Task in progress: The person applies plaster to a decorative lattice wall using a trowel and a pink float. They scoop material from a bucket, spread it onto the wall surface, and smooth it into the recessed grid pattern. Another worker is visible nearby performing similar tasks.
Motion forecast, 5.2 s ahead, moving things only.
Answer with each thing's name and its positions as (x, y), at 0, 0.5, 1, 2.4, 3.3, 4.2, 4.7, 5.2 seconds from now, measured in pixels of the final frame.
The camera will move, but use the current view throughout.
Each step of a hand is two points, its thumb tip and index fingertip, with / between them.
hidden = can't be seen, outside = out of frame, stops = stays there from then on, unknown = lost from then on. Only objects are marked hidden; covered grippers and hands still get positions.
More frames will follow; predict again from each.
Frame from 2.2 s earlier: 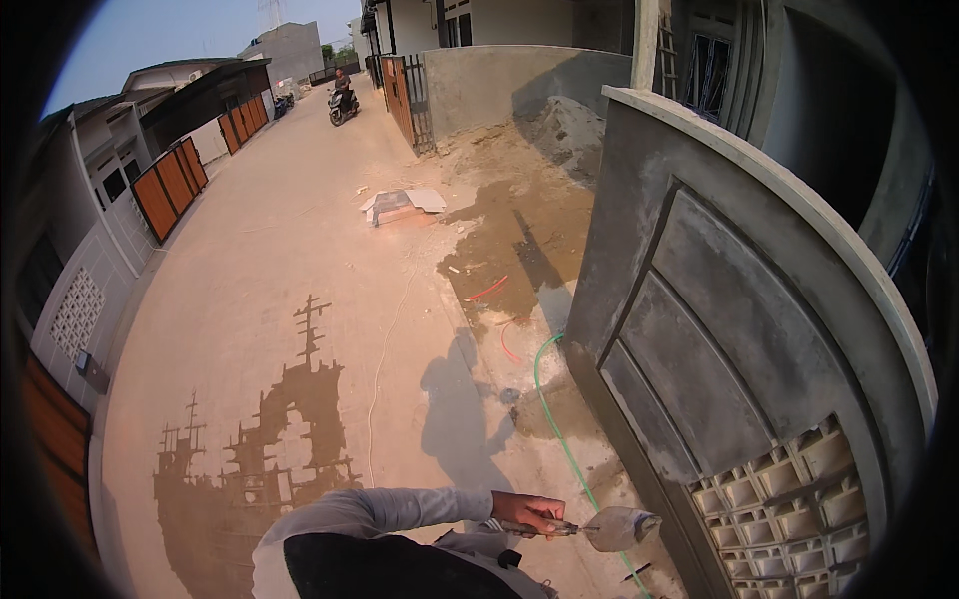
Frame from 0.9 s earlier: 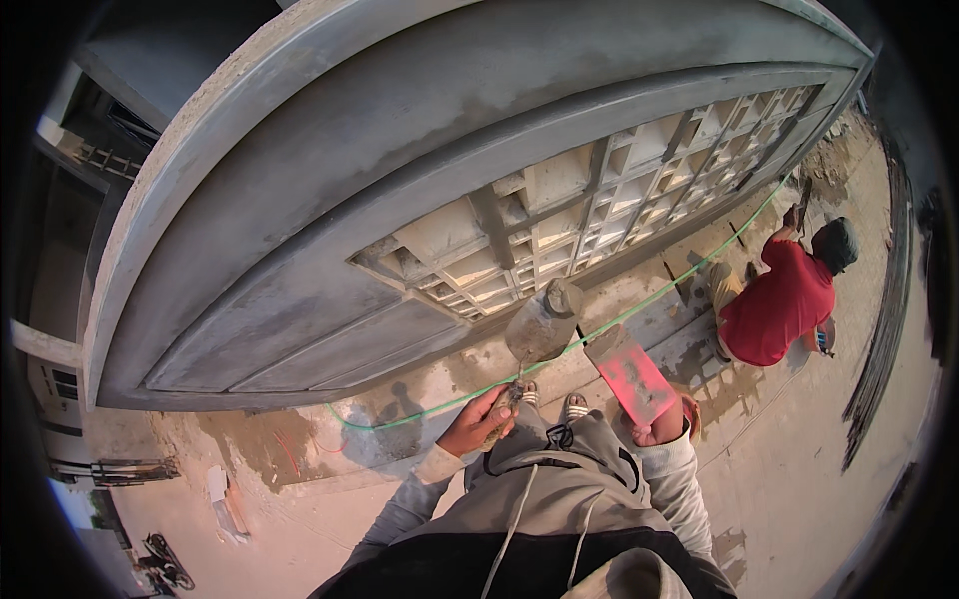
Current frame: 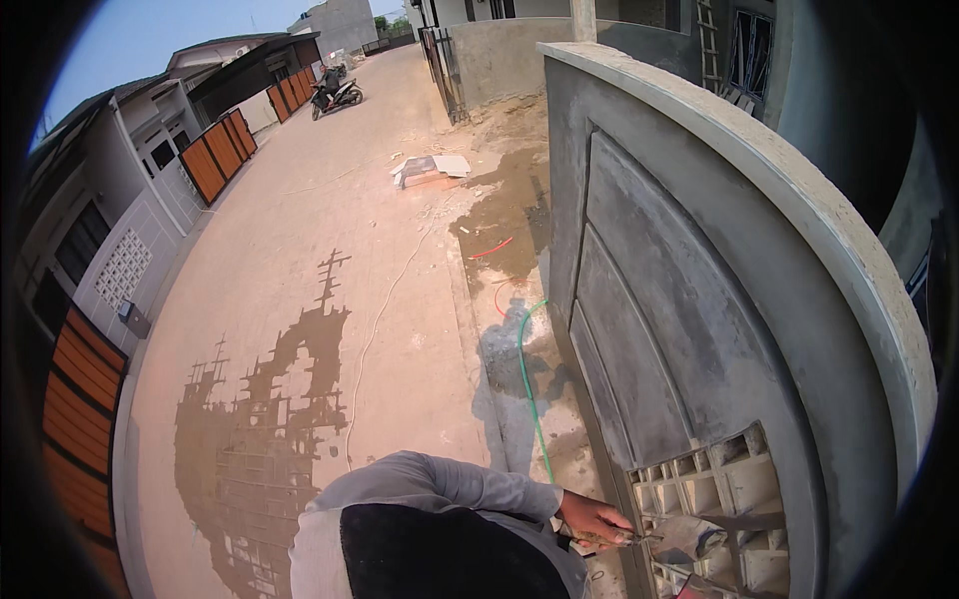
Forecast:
metal trowel with wooden handle: (671, 539) (673, 526) (678, 542) (661, 538) (663, 589) outside stops
pink plastering float: (692, 589) hidden hidden hidden outside outside stops
left hand: (615, 539)/(618, 546) (622, 534)/(616, 543) (628, 544)/(620, 550) (608, 538)/(600, 544) (612, 579)/(628, 574) (596, 588)/(621, 582) stops
right hand: (692, 582)/(678, 567) (699, 529)/(681, 517) (694, 528)/(678, 515) (689, 562)/(683, 543) outside outside outside outside

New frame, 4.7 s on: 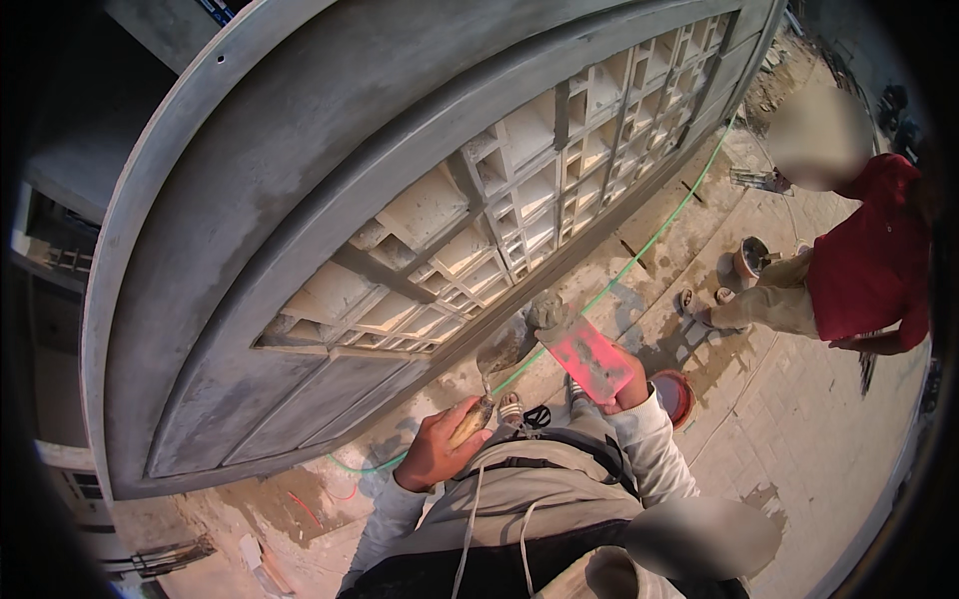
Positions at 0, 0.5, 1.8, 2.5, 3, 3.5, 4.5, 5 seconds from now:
metal trowel with wooden handle: (502, 355) (502, 352) (472, 340) (437, 363) (424, 389) (436, 395) (428, 390) (420, 387)
pink plastering float: (586, 358) (584, 357) (607, 293) (573, 195) (563, 192) (557, 183) (567, 179) (559, 202)
left hand: (489, 436)/(478, 399) (493, 431)/(481, 396) (448, 425)/(464, 409) (440, 447)/(446, 426) (440, 466)/(444, 449) (452, 472)/(455, 455) (445, 469)/(448, 452) (432, 463)/(436, 446)
right hand: (600, 350)/(580, 335) (589, 355)/(572, 338) (613, 284)/(585, 277) (586, 190)/(574, 180) (572, 195)/(573, 170) (562, 195)/(558, 171) (579, 174)/(569, 162) (572, 195)/(560, 186)

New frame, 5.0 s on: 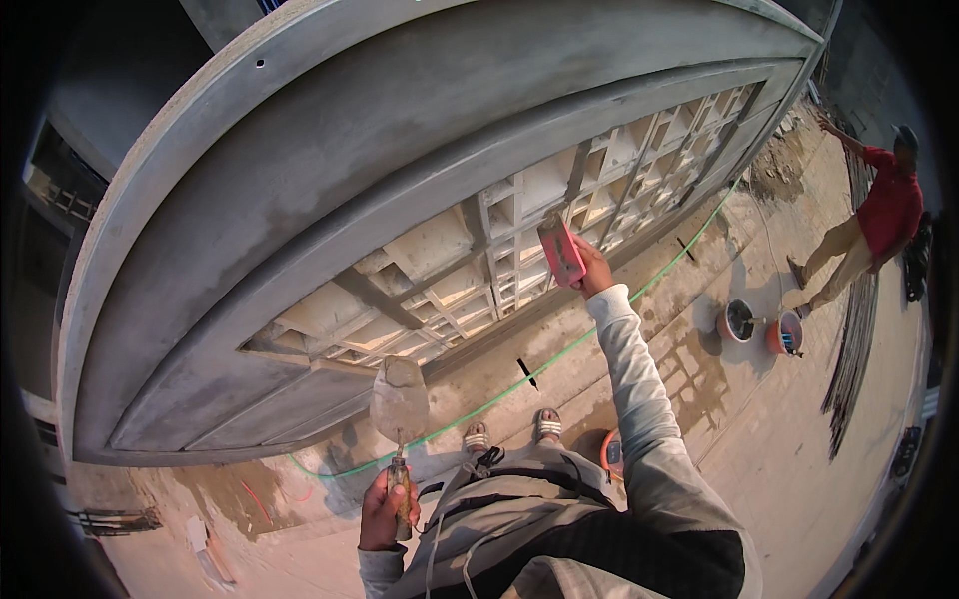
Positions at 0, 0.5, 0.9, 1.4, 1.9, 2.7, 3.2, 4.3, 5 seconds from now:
metal trowel with wooden handle: (399, 412) (400, 422) (396, 430) (401, 423) (394, 418) (384, 426) (380, 421) (379, 412) (400, 419)
pink plastering float: (560, 250) (577, 225) (582, 244) (579, 221) (590, 245) (547, 232) (569, 235) (566, 228) (563, 226)
left hand: (402, 487)/(407, 471) (407, 496)/(411, 481) (408, 504)/(411, 487) (409, 498)/(412, 482) (399, 493)/(403, 477) (394, 498)/(396, 482) (392, 494)/(394, 476) (386, 483)/(387, 466) (413, 491)/(411, 473)
right hand: (575, 245)/(564, 234) (578, 235)/(588, 215) (590, 246)/(592, 226) (590, 223)/(584, 206) (596, 248)/(584, 244) (548, 246)/(556, 226) (581, 232)/(576, 215) (568, 239)/(578, 220) (564, 236)/(577, 220)

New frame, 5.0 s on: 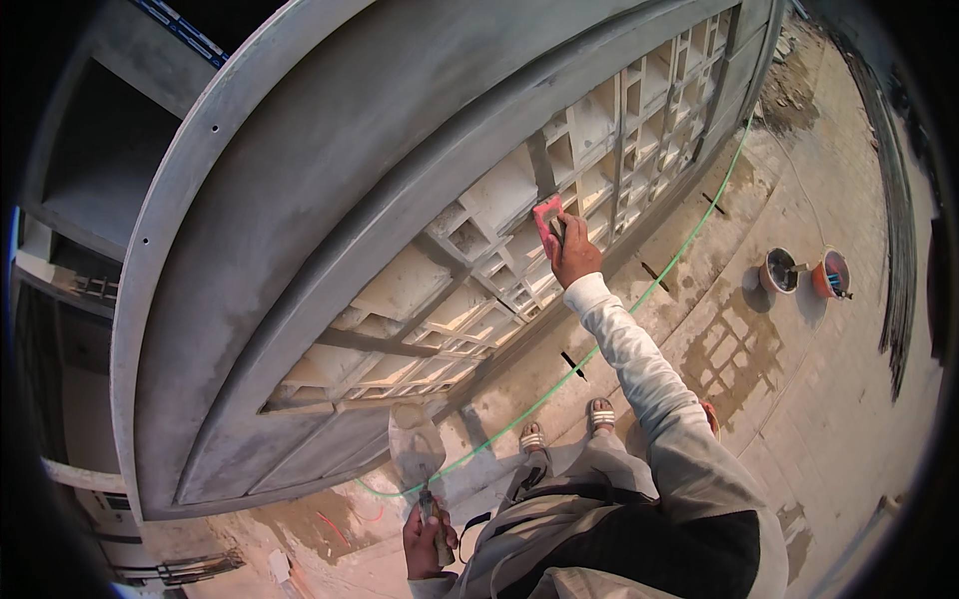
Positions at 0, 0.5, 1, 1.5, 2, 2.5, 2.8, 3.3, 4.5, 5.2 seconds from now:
metal trowel with wooden handle: (418, 452) (426, 461) (425, 465) (408, 464) (405, 467) (407, 462) (399, 459) (397, 466) (386, 465) (391, 459)
pink plastering float: (550, 226) (565, 235) (543, 232) (540, 246) (549, 261) (536, 241) (514, 283) (519, 255) (506, 284) (531, 278)
left hand: (436, 518)/(435, 501) (445, 529)/(443, 511) (443, 529)/(444, 518) (422, 524)/(433, 525) (422, 523)/(433, 522) (427, 526)/(429, 512) (419, 524)/(418, 505) (417, 528)/(418, 511) (407, 523)/(406, 506) (410, 520)/(411, 502)
right hand: (553, 236)/(563, 216) (568, 244)/(576, 225) (551, 232)/(549, 208) (543, 261)/(551, 234) (551, 269)/(555, 248) (547, 235)/(542, 215) (524, 275)/(515, 258) (522, 266)/(526, 245) (512, 291)/(511, 268) (540, 280)/(540, 259)

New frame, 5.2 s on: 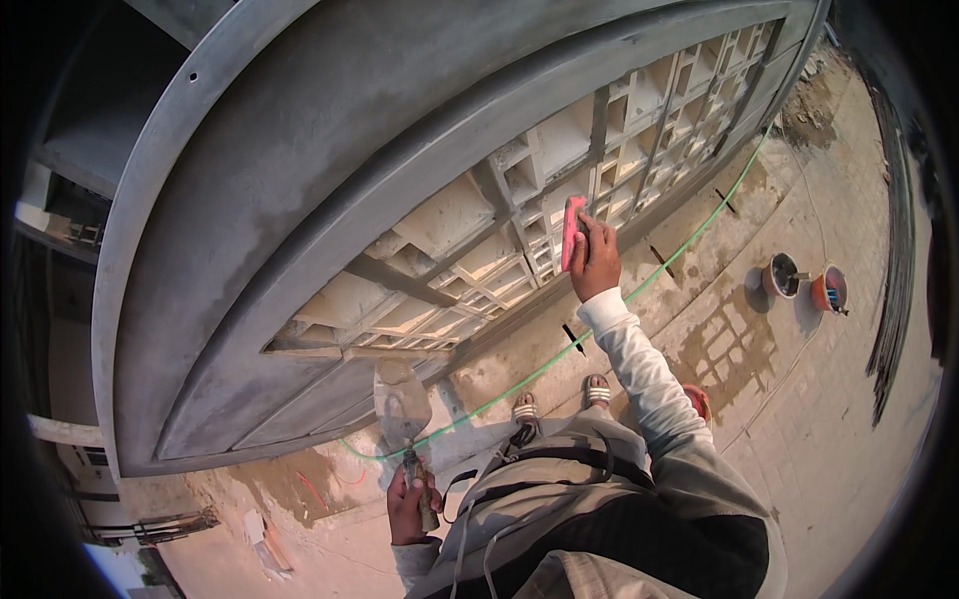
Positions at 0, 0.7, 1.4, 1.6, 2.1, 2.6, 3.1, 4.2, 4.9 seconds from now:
metal trowel with wooden handle: (403, 413) (402, 402) (407, 411) (404, 415) (405, 409) (433, 378) (493, 360) (679, 379) (656, 346)
pink plastering float: (572, 232) (516, 273) (596, 164) (587, 169) (569, 200) (566, 341) (583, 383) (685, 482) (704, 443)
left hand: (420, 482)/(420, 462) (414, 474)/(415, 455) (421, 478)/(422, 459) (420, 484)/(421, 465) (419, 480)/(420, 461) (442, 462)/(444, 438) (480, 455)/(480, 424) (618, 425)/(626, 402) (611, 404)/(621, 384)
right hand: (581, 235)/(583, 214) (531, 267)/(523, 252) (601, 183)/(603, 176) (595, 184)/(597, 178) (585, 207)/(580, 194) (578, 346)/(567, 349) (600, 374)/(576, 367) (693, 491)/(696, 470) (704, 461)/(705, 439)

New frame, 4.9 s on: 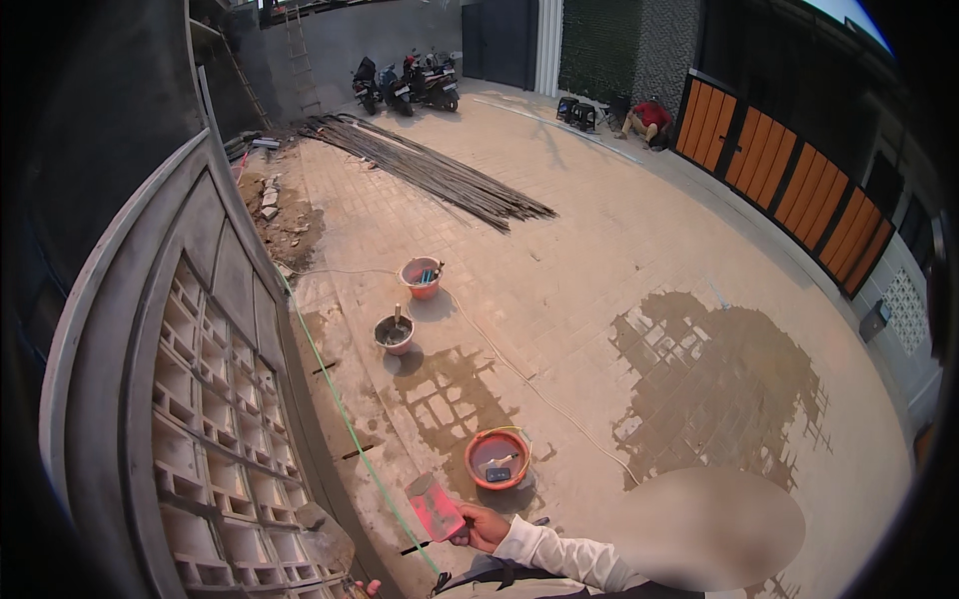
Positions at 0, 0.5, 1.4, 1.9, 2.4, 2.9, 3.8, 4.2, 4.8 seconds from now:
metal trowel with wooden handle: (330, 547) (329, 552) outside (411, 597) (397, 585) (390, 540) (377, 535) (370, 536) (389, 584)
pink plastering float: (435, 508) (444, 510) (497, 557) (484, 549) (486, 538) (392, 486) (358, 480) (381, 486) (396, 545)
left hand: (365, 590)/(363, 573) (361, 598)/(357, 582) outside/(433, 595) (421, 569)/(416, 557) (404, 559)/(398, 549) (417, 561)/(406, 556) (399, 546)/(391, 540) (399, 560)/(384, 550) outside/(394, 598)
right hand: (452, 507)/(432, 505) (443, 524)/(433, 514) (501, 566)/(477, 554) (490, 554)/(465, 546) (490, 555)/(481, 554) (393, 498)/(386, 493) (366, 477)/(364, 482) (385, 483)/(385, 487) (390, 538)/(384, 546)

